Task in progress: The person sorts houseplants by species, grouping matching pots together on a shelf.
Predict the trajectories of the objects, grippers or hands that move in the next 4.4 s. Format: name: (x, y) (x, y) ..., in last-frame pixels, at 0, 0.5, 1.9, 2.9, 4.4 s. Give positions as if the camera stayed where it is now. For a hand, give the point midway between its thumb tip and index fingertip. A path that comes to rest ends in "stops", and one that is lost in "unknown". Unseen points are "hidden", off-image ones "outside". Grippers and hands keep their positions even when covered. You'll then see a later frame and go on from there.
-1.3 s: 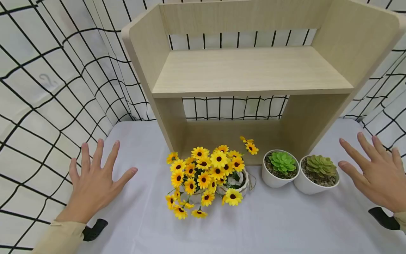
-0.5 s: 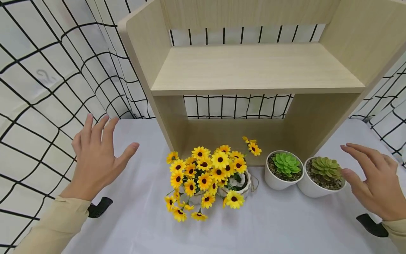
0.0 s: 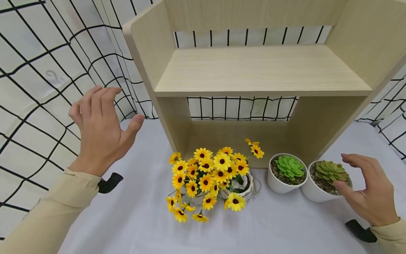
olive-green succulent in white pot: (327, 181) (327, 181) (328, 182) (332, 179) (349, 121)
left hand: (124, 103) (135, 80) (138, 75) stops
right hand: (329, 167) (321, 172) (318, 179) (323, 176) (339, 121)

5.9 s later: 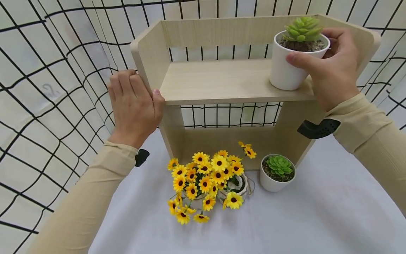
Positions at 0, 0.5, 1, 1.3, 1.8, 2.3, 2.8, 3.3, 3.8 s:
olive-green succulent in white pot: (298, 54) (293, 50) (282, 49) (276, 50) stops
right hand: (294, 47) (290, 40) (277, 40) (273, 40) (280, 40) (298, 54) (306, 100) (299, 147) (293, 164)

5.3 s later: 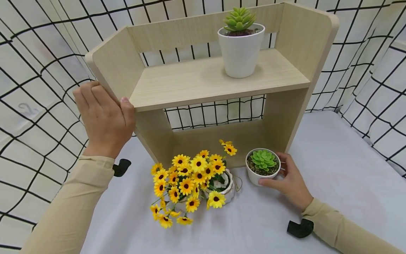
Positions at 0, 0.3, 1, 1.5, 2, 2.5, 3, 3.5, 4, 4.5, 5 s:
bright green succulent in white pot: (263, 167) (263, 166) (261, 165) (262, 160) (261, 145) (256, 126) (240, 97) (211, 63) (186, 55) (174, 54) (174, 52)
right hand: (258, 166) (257, 166) (256, 165) (256, 159) (255, 146) (249, 125) (237, 92) (209, 56) (181, 50) (167, 47) (166, 46)

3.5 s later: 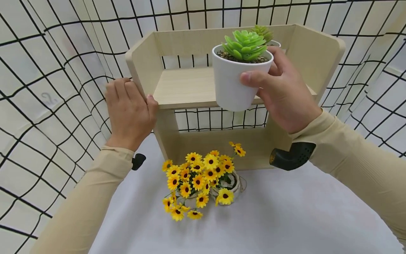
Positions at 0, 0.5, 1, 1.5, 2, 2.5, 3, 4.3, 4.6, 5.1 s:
bright green succulent in white pot: (240, 70) (214, 62) (200, 60) stops
left hand: (135, 93) (134, 93) (134, 92) (134, 93) (134, 93) (134, 93) (134, 93) (135, 87) stops
right hand: (239, 64) (211, 56) (195, 54) (192, 52) (195, 52) (198, 50) (207, 56) (245, 153) (240, 166) (232, 177)

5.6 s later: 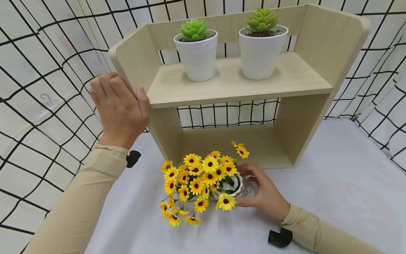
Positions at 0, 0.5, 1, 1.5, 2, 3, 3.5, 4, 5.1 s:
yellow flowers in white ribbed pot: (224, 180) (224, 180) (224, 179) (225, 179) (225, 179) (225, 179) (225, 179) (232, 167) (246, 136)
right hand: (227, 184) (226, 184) (226, 183) (226, 182) (226, 182) (226, 182) (227, 182) (232, 174) (246, 143)

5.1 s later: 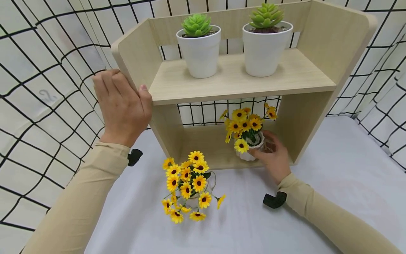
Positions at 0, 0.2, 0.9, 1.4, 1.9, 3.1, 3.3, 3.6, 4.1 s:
yellow flowers in white ribbed pot: (247, 133) (250, 130) (253, 126) stops
right hand: (247, 140) (248, 137) (251, 132) (251, 130) (253, 135) (215, 167) (206, 172) (198, 175) (192, 178)

